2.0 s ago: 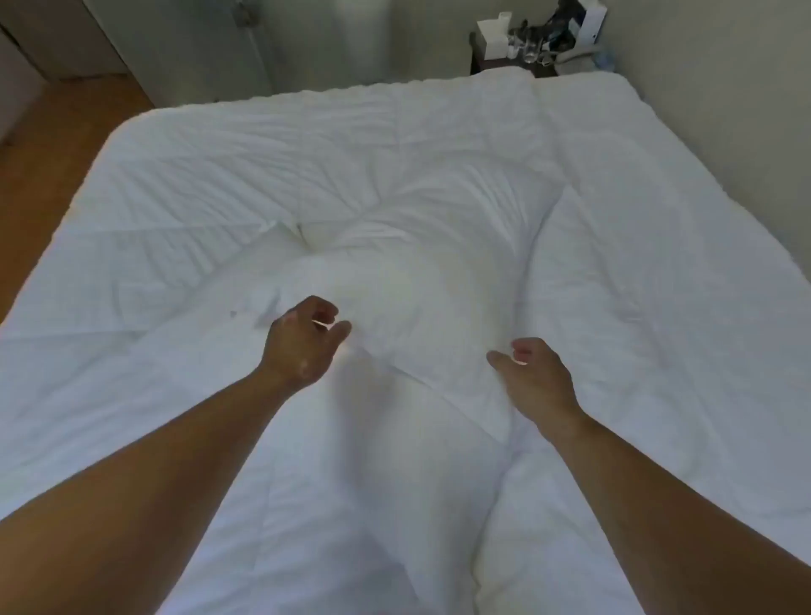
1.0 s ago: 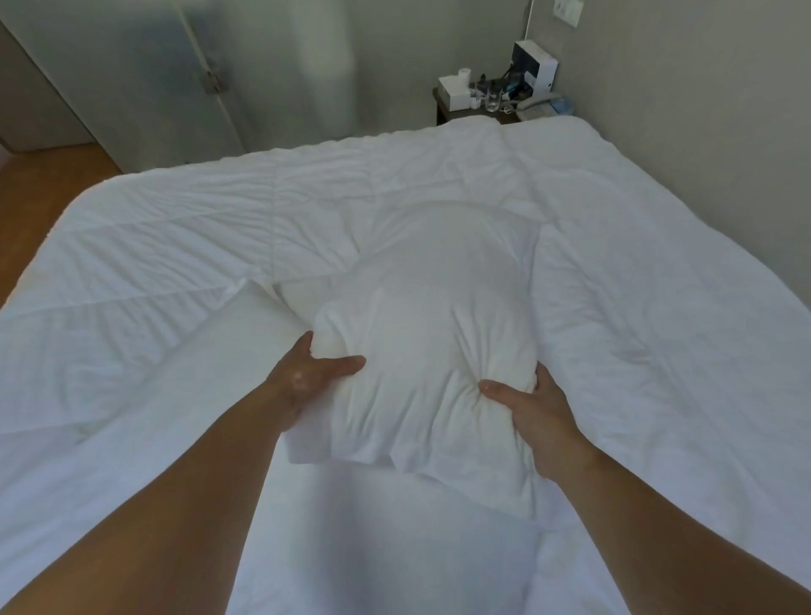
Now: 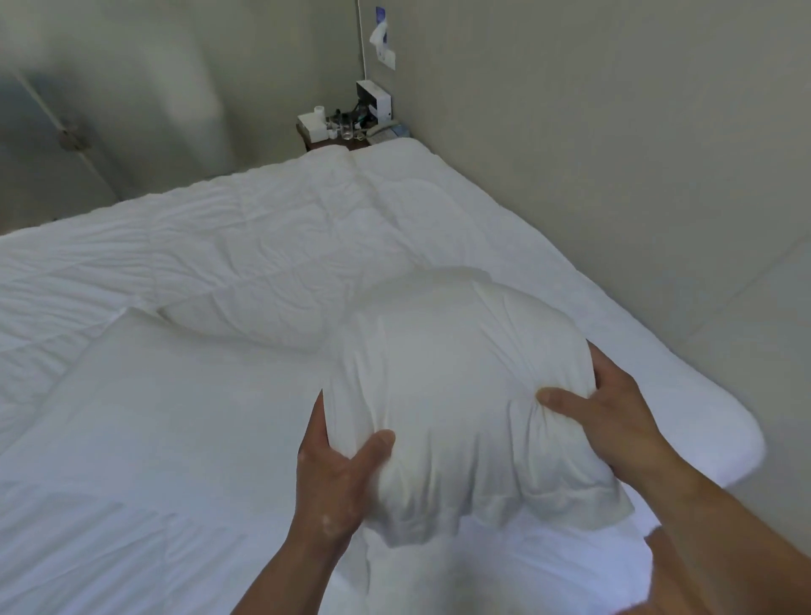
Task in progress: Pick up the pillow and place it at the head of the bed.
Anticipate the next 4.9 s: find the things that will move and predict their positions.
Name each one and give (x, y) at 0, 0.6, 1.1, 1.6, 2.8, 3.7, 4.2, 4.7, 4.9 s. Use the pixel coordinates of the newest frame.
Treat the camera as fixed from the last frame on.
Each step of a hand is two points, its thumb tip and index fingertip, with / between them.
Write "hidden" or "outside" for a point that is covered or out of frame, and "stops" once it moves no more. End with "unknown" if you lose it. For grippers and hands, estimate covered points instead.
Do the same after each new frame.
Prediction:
white pillow: (459, 380) (684, 368) (655, 297) (625, 349) (593, 386) (612, 354) (636, 321) (624, 329) (619, 332)
left hand: (392, 437)/(359, 385) (703, 415)/(635, 354) (675, 325)/(614, 278) (695, 404)/(629, 370) (646, 312)/(645, 301) (657, 264)/(650, 246) (685, 239)/(668, 226) (668, 225)/(671, 224) (658, 227)/(660, 223)
right hand: (537, 394)/(549, 342) outside (773, 290)/(782, 240) (746, 358)/(738, 319) (746, 377)/(741, 372) (780, 345)/(796, 319) (800, 303)/outside (782, 323)/(806, 308) (777, 324)/(801, 310)

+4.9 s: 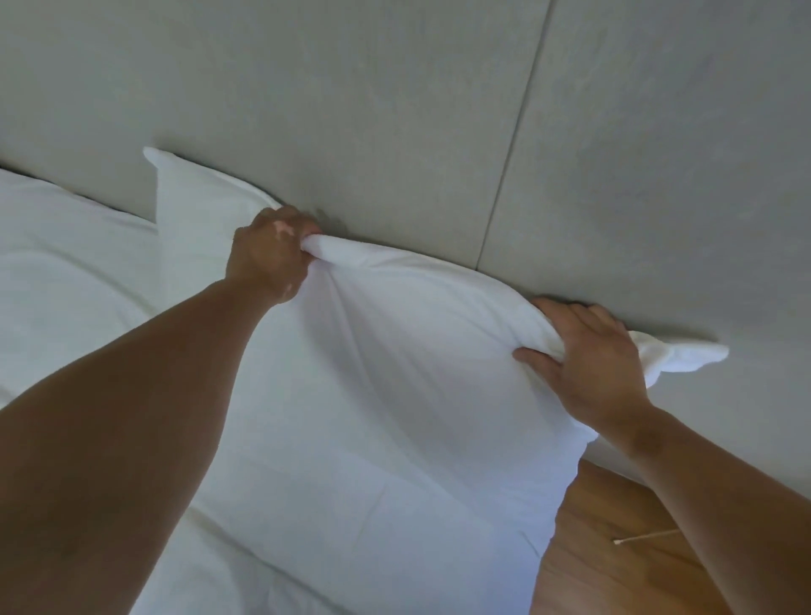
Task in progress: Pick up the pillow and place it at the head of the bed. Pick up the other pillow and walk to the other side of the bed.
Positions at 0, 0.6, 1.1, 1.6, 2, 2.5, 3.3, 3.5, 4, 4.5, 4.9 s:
white pillow: (387, 361) (387, 344) (387, 344) (387, 344) (387, 344) hidden hidden hidden hidden hidden hidden
left hand: (309, 251)/(313, 238) (310, 536)/(283, 498) outside outside outside outside outside unknown
right hand: (521, 352)/(539, 309) (512, 535)/(516, 458) outside outside outside outside outside outside unknown

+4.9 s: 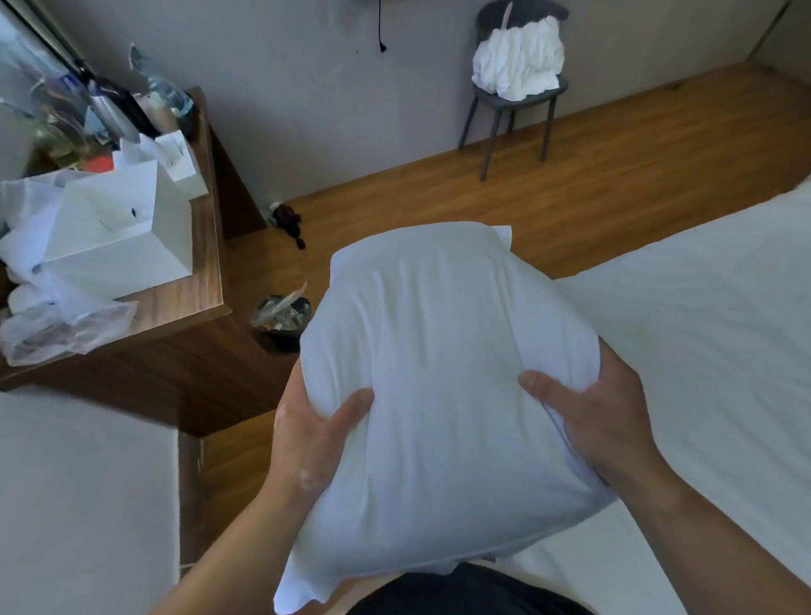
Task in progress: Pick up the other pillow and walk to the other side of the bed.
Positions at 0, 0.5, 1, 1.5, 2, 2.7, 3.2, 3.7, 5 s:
white pillow: (444, 399) (387, 232) (402, 149) (497, 81) (573, 23) outside outside outside outside
left hand: (371, 388)/(329, 345) (333, 194)/(304, 181) (368, 109)/(359, 92) (478, 41)/(471, 26) outside outside outside outside outside
right hand: (522, 373)/(556, 325) (434, 192)/(459, 165) (446, 115)/(477, 105) (542, 51)/(570, 42) (608, 3)/outside outside outside outside outside

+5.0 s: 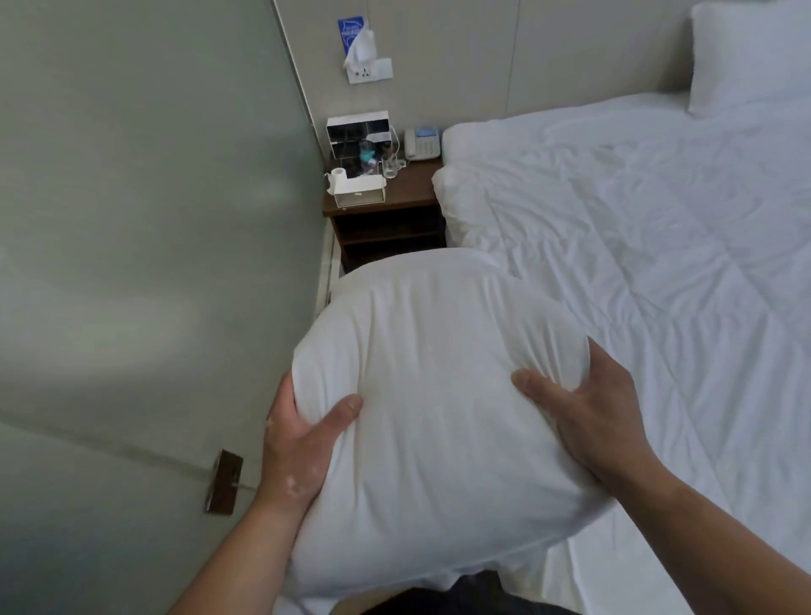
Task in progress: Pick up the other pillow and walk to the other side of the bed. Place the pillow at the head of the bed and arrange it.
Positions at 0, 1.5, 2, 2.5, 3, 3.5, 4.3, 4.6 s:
white pillow: (437, 418) (523, 74) (554, 39) (566, 26) (548, 68) (539, 72) (532, 74) (522, 63)
left hand: (358, 402)/(324, 360) (495, 63)/(486, 49) (535, 24)/(535, 7) (556, 7)/outside (530, 52)/(543, 38) (517, 67)/(522, 50) (501, 65)/(506, 54) (491, 53)/(498, 40)
right hand: (518, 377)/(538, 344) (565, 63)/(583, 55) (589, 34)/(611, 32) (576, 49)/(596, 44) (522, 103)/(530, 115) (560, 59)/(562, 37) (565, 57)/(563, 54) (555, 48)/(553, 42)

